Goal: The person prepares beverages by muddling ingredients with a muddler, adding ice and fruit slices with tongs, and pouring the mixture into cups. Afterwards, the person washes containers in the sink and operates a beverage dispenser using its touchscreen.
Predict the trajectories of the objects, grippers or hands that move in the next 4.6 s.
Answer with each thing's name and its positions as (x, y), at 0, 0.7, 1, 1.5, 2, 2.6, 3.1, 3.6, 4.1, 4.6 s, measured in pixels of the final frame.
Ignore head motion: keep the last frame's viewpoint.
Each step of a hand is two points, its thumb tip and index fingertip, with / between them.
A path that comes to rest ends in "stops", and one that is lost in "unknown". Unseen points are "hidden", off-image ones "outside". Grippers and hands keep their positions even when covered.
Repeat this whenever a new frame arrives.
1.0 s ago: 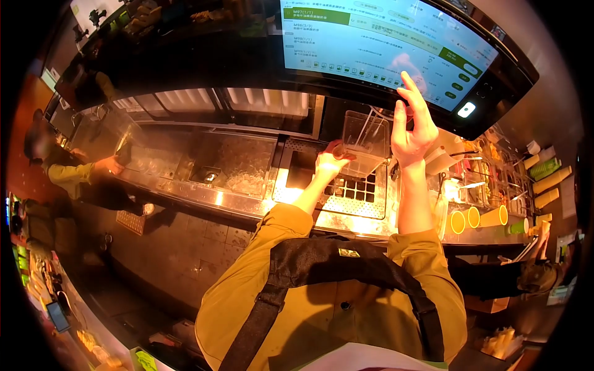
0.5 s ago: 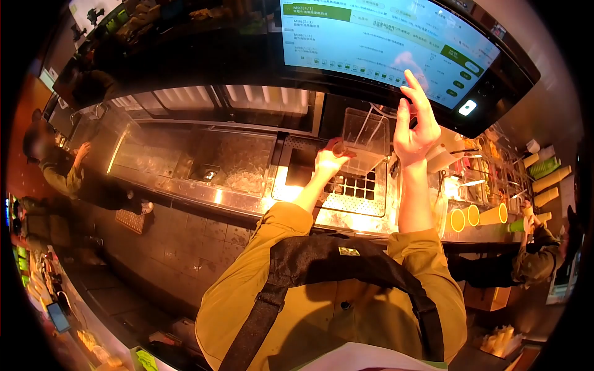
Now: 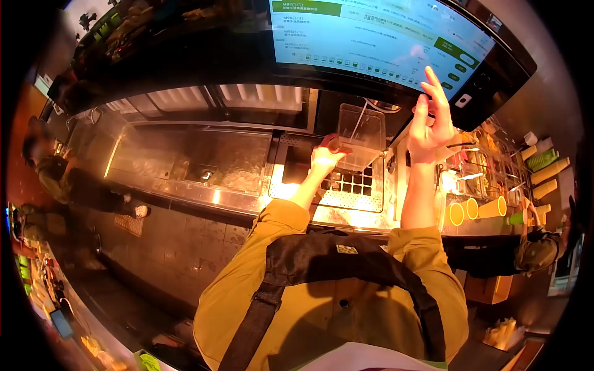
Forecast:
left hand: (350, 152)/(334, 135) (351, 151)/(338, 149) (255, 167)/(255, 150) (113, 254)/(123, 252) (134, 104)/(140, 106) (144, 91)/(136, 101) (129, 96)/(125, 111) (145, 97)/(141, 97) (141, 102)/(141, 100) (149, 94)/(141, 102)
right hand: (422, 95)/(422, 83) (399, 103)/(400, 89) (328, 132)/(324, 118) (162, 110)/(148, 106) (216, 150)/(208, 134) (164, 119)/(158, 114) (185, 113)/(174, 103) (188, 103)/(183, 94) (163, 100)/(164, 94) (191, 116)/(196, 117)

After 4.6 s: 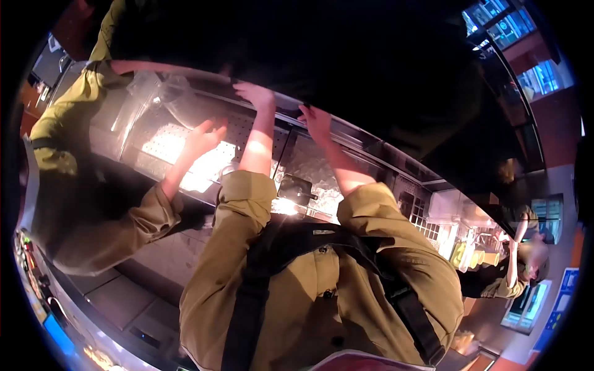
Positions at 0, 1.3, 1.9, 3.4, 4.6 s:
left hand: (270, 62)/(233, 63) (403, 120)/(371, 99) (437, 220)/(431, 205) (454, 222)/(456, 199) (452, 220)/(454, 198)
right hand: (301, 111)/(304, 113) (424, 137)/(436, 133) (449, 252)/(447, 242) (521, 239)/(527, 239) (502, 243)/(510, 242)

